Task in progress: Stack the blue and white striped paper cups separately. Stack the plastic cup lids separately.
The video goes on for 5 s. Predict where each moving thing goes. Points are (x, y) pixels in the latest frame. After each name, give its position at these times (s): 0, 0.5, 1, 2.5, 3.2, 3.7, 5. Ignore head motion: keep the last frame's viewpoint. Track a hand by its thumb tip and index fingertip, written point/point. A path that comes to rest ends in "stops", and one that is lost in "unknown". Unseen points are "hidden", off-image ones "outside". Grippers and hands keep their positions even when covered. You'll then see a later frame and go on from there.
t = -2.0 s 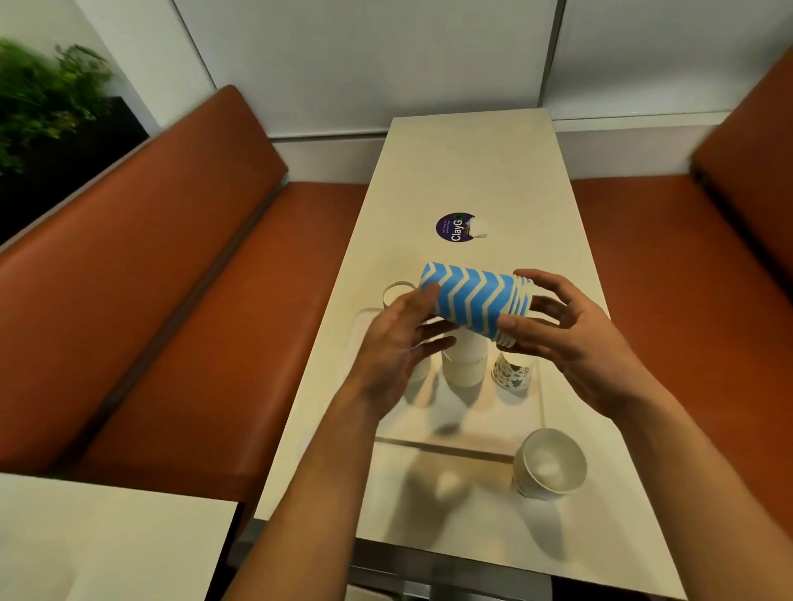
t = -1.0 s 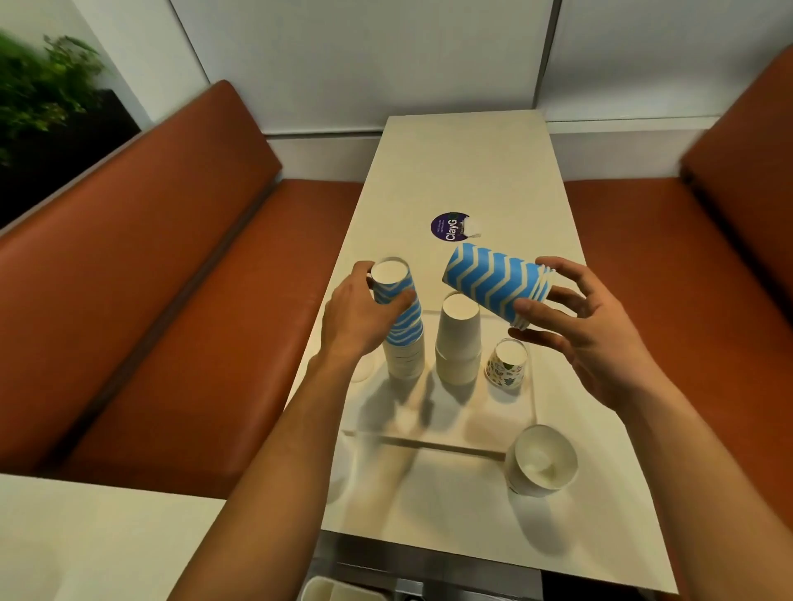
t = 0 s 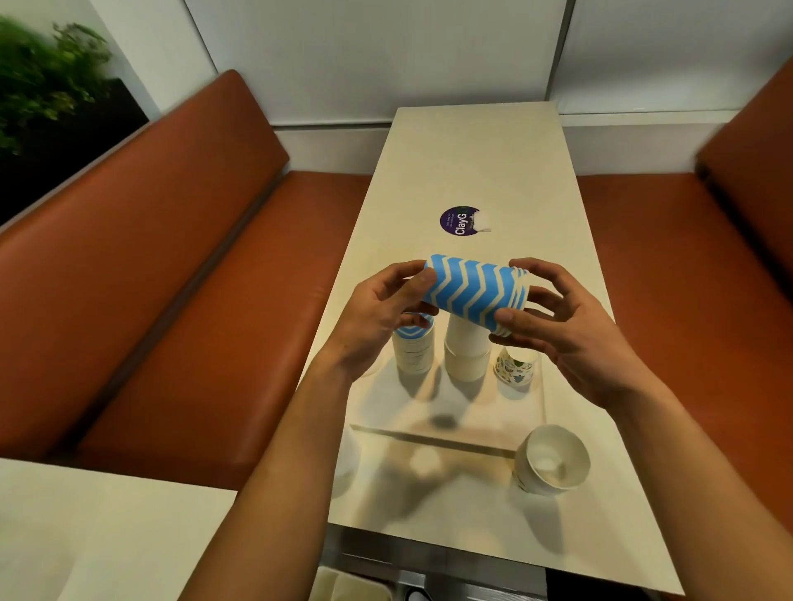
blue and white striped paper cup: (472, 291) (379, 231) (407, 287) (410, 304) hidden hidden hidden
blue and white striped paper cup: hidden (502, 267) (495, 273) (393, 255) (410, 296) (409, 303) hidden
blue and white striped paper cup: hidden hidden hidden (523, 267) (485, 252) (410, 245) (407, 296)
left hand: (430, 276)/(435, 271) (354, 205)/(349, 199) (419, 274)/(399, 255) (401, 249)/(364, 211) (432, 289)/(405, 250) (382, 219)/(390, 223) (270, 290)/(281, 284)
right hand: (504, 321)/(507, 266) (529, 298)/(540, 255) (521, 303)/(533, 260) (520, 312)/(533, 266) (474, 294)/(488, 256) (405, 283)/(424, 222) (331, 337)/(349, 288)

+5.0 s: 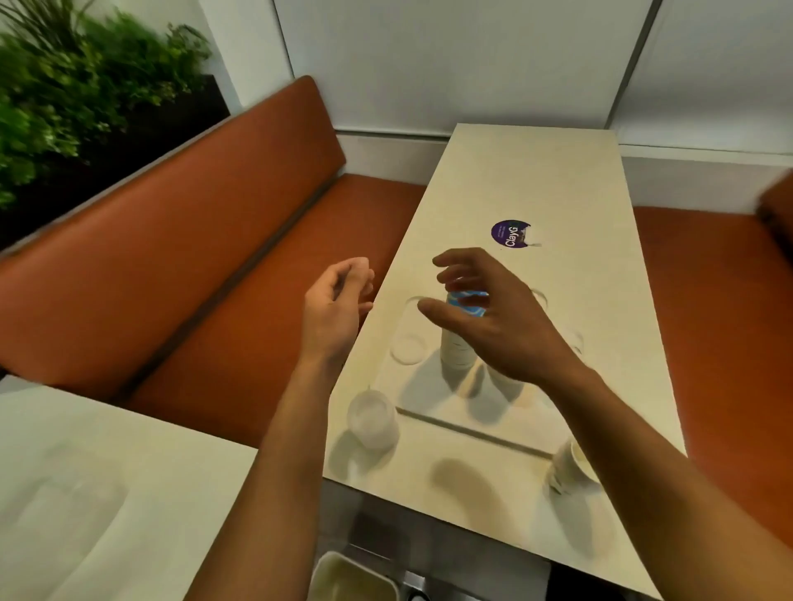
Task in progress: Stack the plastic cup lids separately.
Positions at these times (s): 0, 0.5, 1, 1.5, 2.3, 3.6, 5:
stack of translucent plastic lids: (373, 419) (373, 419) (377, 426) (400, 438) (481, 484) (455, 373) (436, 380)
left hand: (358, 262)/(364, 260) (350, 385)/(342, 390) (374, 411)/(373, 410) (399, 418)/(399, 422) (465, 447)/(446, 435) (422, 354)/(400, 323) (445, 384)/(430, 350)
right hand: (420, 302)/(435, 265) (401, 399)/(419, 412) (386, 411)/(397, 416) (406, 421)/(414, 421) (460, 514)/(475, 446) (434, 387)/(462, 352) (416, 404)/(442, 357)

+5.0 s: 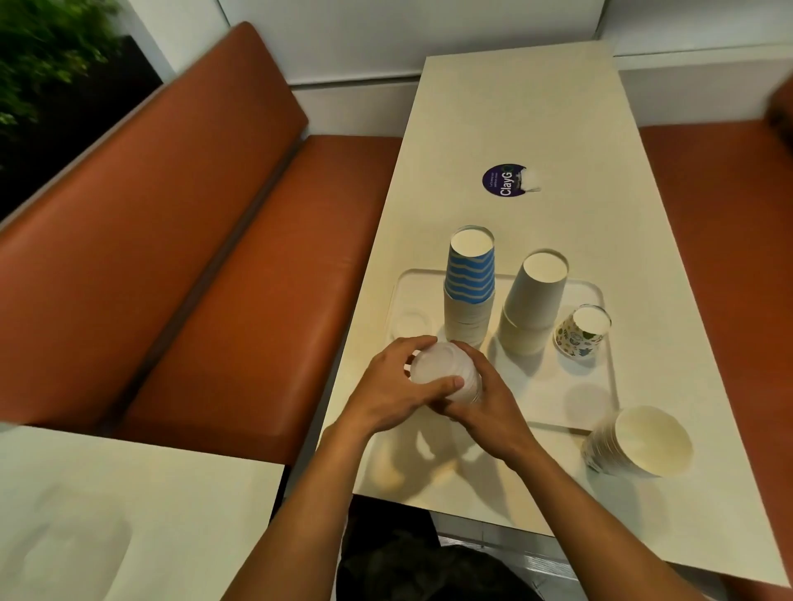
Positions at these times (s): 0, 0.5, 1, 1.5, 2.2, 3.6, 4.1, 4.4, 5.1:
stack of translucent plastic lids: (447, 374) (460, 371) (465, 366) (461, 373) (448, 382) stops
left hand: (459, 379)/(435, 338) (426, 334)/(400, 291) (432, 340)/(408, 293) (424, 336)/(406, 312) (457, 391)/(430, 345) (427, 353)/(423, 296) (424, 341)/(416, 292) (447, 350)/(425, 323) (442, 356)/(417, 329)
right hand: (428, 405)/(449, 343) (433, 389)/(466, 340) (440, 384)/(472, 335) (436, 394)/(466, 340) (425, 415)/(448, 353) (433, 393)/(461, 347) (434, 394)/(462, 346) (432, 402)/(459, 348) (426, 404)/(452, 351)

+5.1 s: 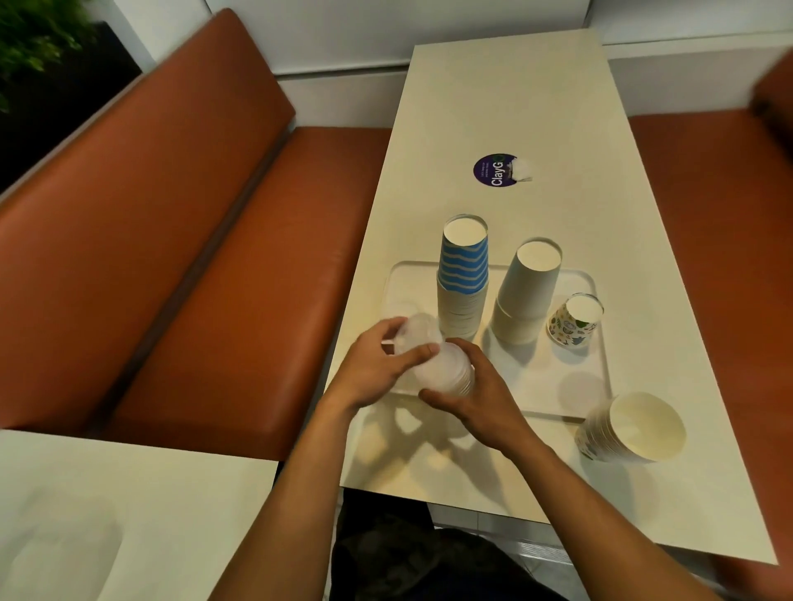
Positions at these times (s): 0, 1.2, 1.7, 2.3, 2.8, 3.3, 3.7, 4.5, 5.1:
translucent plastic lid: (418, 337) (406, 317) (406, 317) hidden hidden hidden hidden hidden hidden
translucent plastic lid: hidden hidden hidden hidden hidden hidden (433, 362) (406, 310) (408, 311)
left hand: (436, 347)/(410, 320) (420, 318)/(395, 290) (472, 392)/(440, 349) (423, 320)/(392, 285) (427, 335)/(396, 286) (464, 384)/(427, 339) (456, 382)/(428, 346) (424, 324)/(393, 288) (429, 312)/(397, 283)
right hand: (421, 395)/(446, 342) (431, 393)/(458, 341) (432, 415)/(451, 350) (431, 385)/(457, 334) (430, 382)/(458, 332) (425, 405)/(447, 340) (423, 404)/(445, 348) (429, 384)/(453, 337) (431, 386)/(454, 337)

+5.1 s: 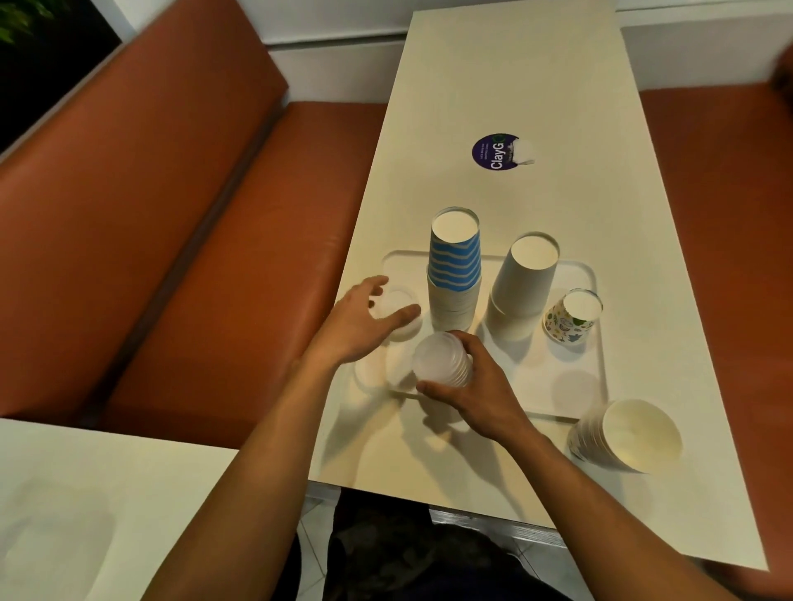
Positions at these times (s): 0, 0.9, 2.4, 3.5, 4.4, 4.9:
stack of translucent plastic lids: (441, 361) (438, 363) (435, 365) (438, 376) (439, 373) (432, 378)
translucent plastic lid: hidden (405, 322) (396, 306) hidden hidden hidden
left hand: (418, 309)/(386, 276) (424, 340)/(399, 299) (451, 381)/(425, 338) (409, 316)/(383, 273) (418, 341)/(409, 266) (456, 386)/(417, 334)
right hand: (419, 386)/(445, 334) (411, 387)/(438, 333) (411, 403)/(439, 332) (416, 396)/(445, 342) (417, 394)/(446, 339) (412, 412)/(436, 345)

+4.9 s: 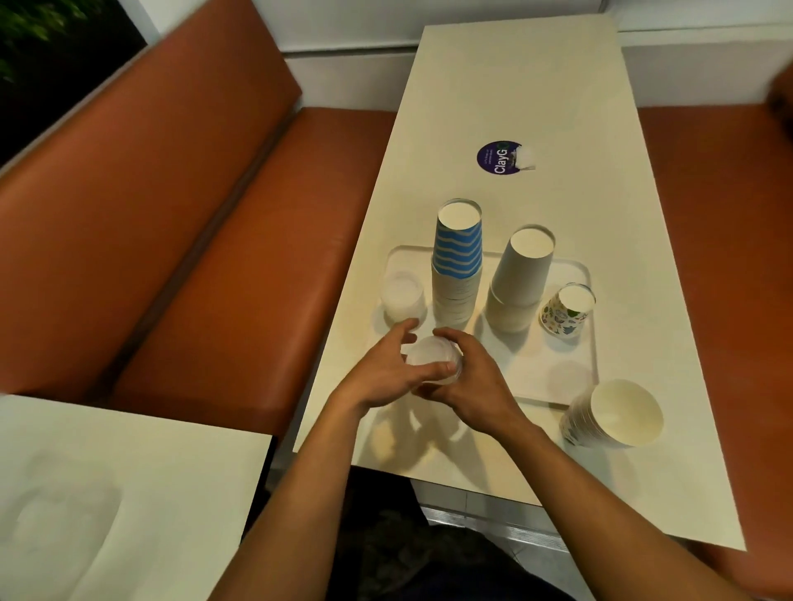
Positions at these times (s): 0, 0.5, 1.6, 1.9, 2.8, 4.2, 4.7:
stack of translucent plastic lids: (434, 359) (442, 370) (453, 365) (451, 366) (447, 358) stops
translucent plastic lid: hidden (433, 369) (406, 283) (407, 286) (403, 291) hidden hidden
left hand: (456, 364)/(420, 319) (456, 378)/(430, 345) (422, 303)/(397, 261) (423, 306)/(400, 261) (463, 367)/(439, 326) (421, 306)/(402, 249) (453, 360)/(434, 337)
right hand: (413, 389)/(438, 330) (419, 407)/(443, 339) (430, 388)/(460, 333) (427, 389)/(456, 333) (422, 389)/(454, 326) (425, 377)/(457, 326) (427, 378)/(455, 323)

